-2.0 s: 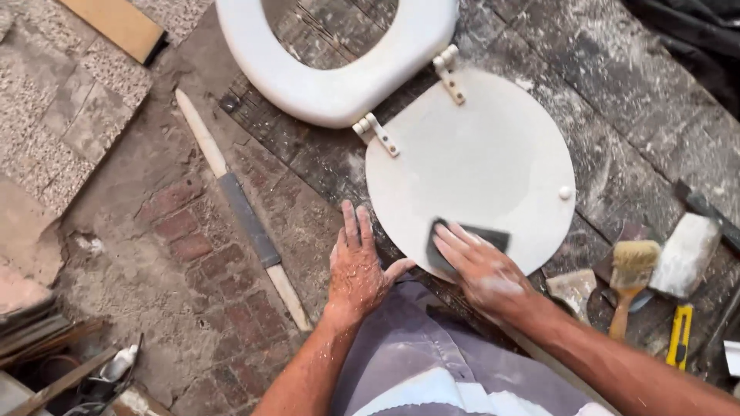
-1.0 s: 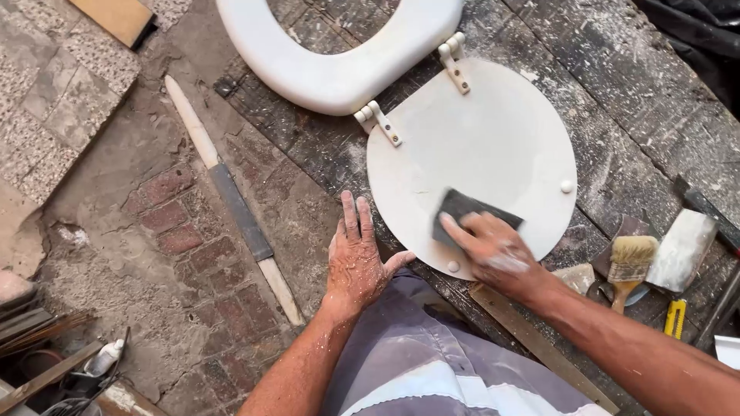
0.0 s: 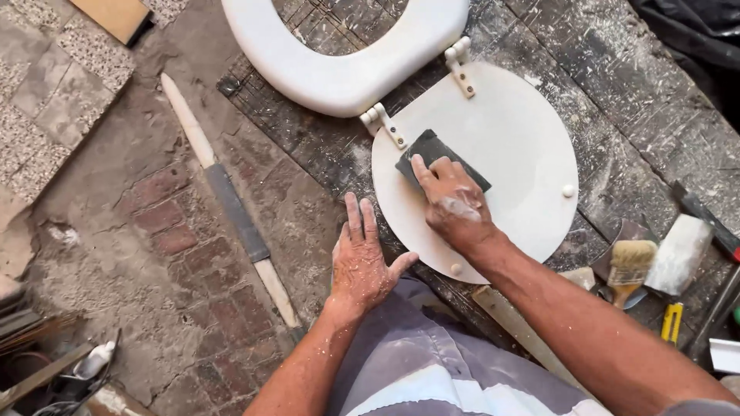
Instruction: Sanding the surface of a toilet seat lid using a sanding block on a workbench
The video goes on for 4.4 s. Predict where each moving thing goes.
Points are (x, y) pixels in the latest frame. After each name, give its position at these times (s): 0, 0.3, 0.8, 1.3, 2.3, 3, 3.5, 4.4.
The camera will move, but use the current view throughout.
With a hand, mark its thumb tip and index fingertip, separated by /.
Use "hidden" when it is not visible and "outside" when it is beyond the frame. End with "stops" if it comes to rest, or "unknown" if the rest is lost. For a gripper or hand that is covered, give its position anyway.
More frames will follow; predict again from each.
dark sanding block: (442, 169) (448, 188) (442, 174) (502, 244) (452, 204) (459, 218) (438, 198) (484, 220)
left hand: (416, 259)/(365, 202) (416, 258)/(365, 202) (411, 257)/(365, 202) (384, 211)/(336, 140) (384, 208)/(337, 137) (384, 208)/(336, 138) (384, 207)/(337, 136) (384, 224)/(337, 138)
right hand: (436, 195)/(415, 167) (444, 210)/(423, 179) (436, 196)/(416, 167) (487, 265)/(476, 239) (439, 231)/(429, 201) (439, 250)/(433, 214) (427, 226)/(412, 200) (455, 232)/(459, 229)

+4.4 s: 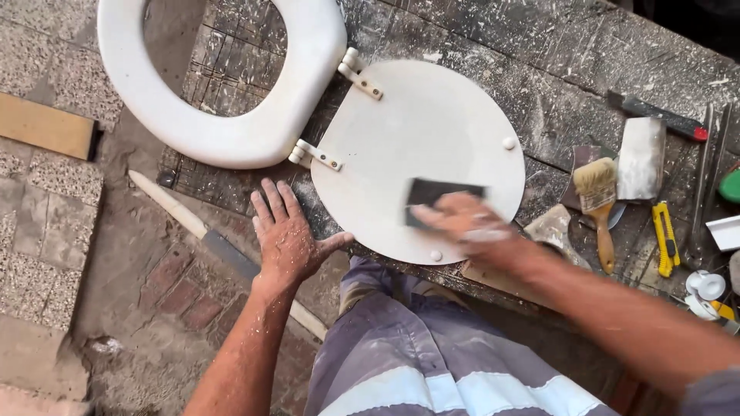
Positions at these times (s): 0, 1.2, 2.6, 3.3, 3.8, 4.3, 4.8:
dark sanding block: (444, 202) (467, 195) (428, 226) (522, 174) (546, 193) (548, 194) (459, 210)
left hand: (355, 241)/(282, 182) (348, 250)/(281, 182) (352, 248)/(282, 180) (390, 259)/(363, 205) (473, 270)/(454, 197) (407, 267)/(378, 198) (399, 258)/(366, 198)
right hand: (420, 225)/(427, 218) (460, 210)/(451, 214) (423, 238)/(418, 236) (513, 187)/(509, 191) (541, 207)/(542, 191) (544, 213)/(542, 198) (451, 229)/(458, 228)

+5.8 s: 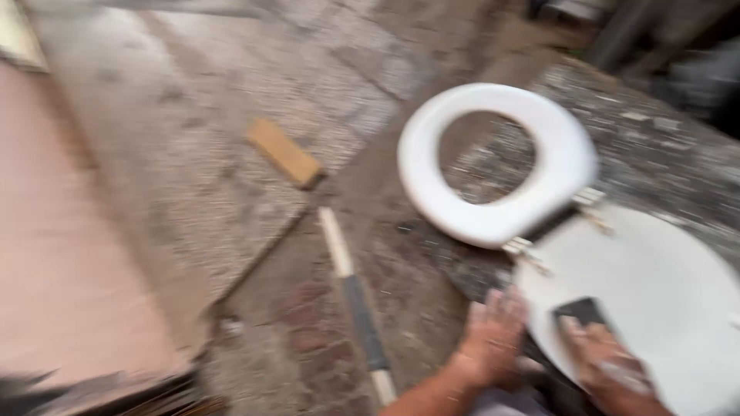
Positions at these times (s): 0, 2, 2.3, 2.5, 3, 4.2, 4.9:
dark sanding block: (583, 326) (660, 362) (717, 344) outside outside (632, 221) outside
white toilet seat with hinged lid: (634, 306) (634, 306) (628, 295) (615, 296) (661, 311) (649, 179) (611, 177)
left hand: (541, 370)/(527, 301) (557, 353)/(532, 316) (568, 358)/(557, 359) (550, 334)/(548, 348) (567, 338)/(576, 357) (579, 264)/(557, 288) (579, 238)/(560, 240)
right hand: (581, 347)/(568, 317) (669, 360)/(636, 345) (700, 362)/(703, 341) outside outside (654, 250)/(600, 221) outside

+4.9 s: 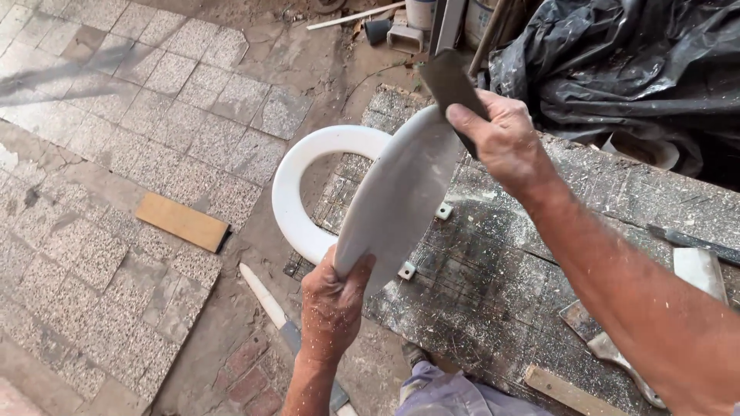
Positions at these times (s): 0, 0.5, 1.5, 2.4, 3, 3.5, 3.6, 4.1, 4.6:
dark sanding block: (456, 98) (413, 100) (488, 188) (550, 294) (520, 301) (474, 269) (470, 265) (475, 272) (472, 258)
white toilet seat with hinged lid: (399, 196) (394, 201) (378, 185) (347, 181) (351, 194) (356, 202) (356, 203) (353, 201) (349, 207)
left hand: (372, 260)/(368, 263) (369, 256)/(368, 258) (347, 184)/(317, 166) (297, 138)/(277, 135) (278, 149)/(284, 150) (289, 156)/(288, 160) (291, 156)/(288, 161) (303, 160)/(284, 158) (306, 167)/(278, 165)
right hand: (447, 115)/(438, 108) (429, 123)/(411, 114) (476, 188)/(480, 205) (547, 291)/(539, 290) (520, 296)/(526, 291) (472, 268)/(475, 270) (468, 263)/(470, 270) (472, 268)/(470, 274) (470, 257)/(468, 259)

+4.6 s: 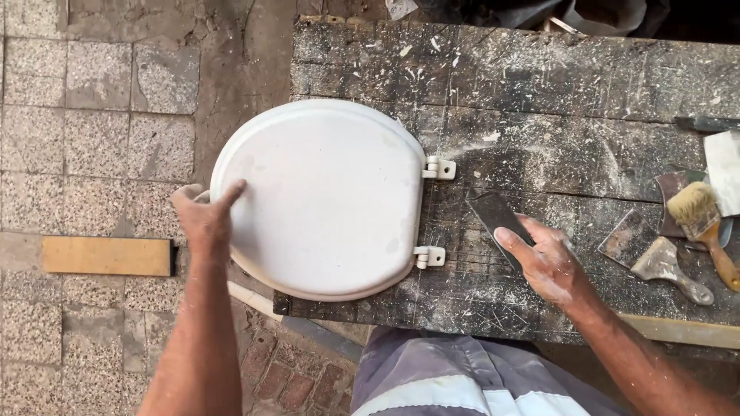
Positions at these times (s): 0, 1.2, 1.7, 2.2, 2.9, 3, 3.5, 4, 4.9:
dark sanding block: (503, 229) (391, 219) (395, 179) (394, 144) (392, 177) (383, 151) (367, 130) (375, 139) (470, 213)
left hand: (246, 177)/(204, 183) (354, 239)/(308, 141) (353, 240)/(307, 141) (351, 242)/(308, 140) (353, 242)/(308, 142) (353, 242)/(308, 141) (350, 244)/(309, 144) (348, 244)/(310, 145) (240, 181)/(233, 205)
right hand: (501, 231)/(496, 230) (399, 247)/(388, 229) (394, 213)/(389, 189) (388, 170)/(382, 152) (382, 198)/(377, 180) (377, 172)/(374, 151) (362, 149)/(361, 130) (373, 164)/(372, 140) (471, 200)/(459, 192)

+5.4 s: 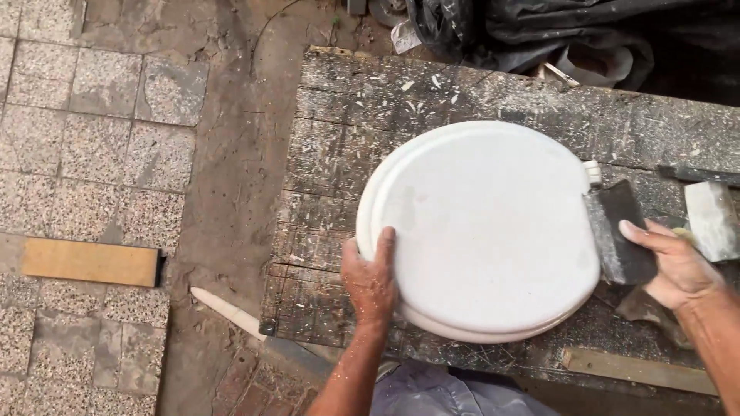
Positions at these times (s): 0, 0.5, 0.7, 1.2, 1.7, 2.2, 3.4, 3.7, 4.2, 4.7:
dark sanding block: (621, 233) (548, 236) (592, 209) (528, 225) (516, 210) (530, 217) (380, 149) (486, 155) (399, 144) (436, 144)
white toilet seat with hinged lid: (481, 230) (422, 233) (415, 234) (428, 235) (426, 233) (428, 231) (421, 233) (414, 229) (413, 229) (419, 229)
left hand: (389, 231)/(375, 249) (325, 242)/(312, 275) (323, 262)/(322, 235) (408, 238)/(362, 206) (407, 238)/(362, 204) (407, 237)/(362, 203) (411, 238)/(376, 206) stops
right hand: (624, 228)/(609, 218) (551, 237)/(534, 227) (595, 210)/(576, 205) (545, 244)/(533, 218) (509, 237)/(496, 216) (533, 242)/(514, 220) (372, 159)/(369, 167) (481, 178)/(470, 160) (399, 165)/(392, 146) (438, 179)/(419, 154)

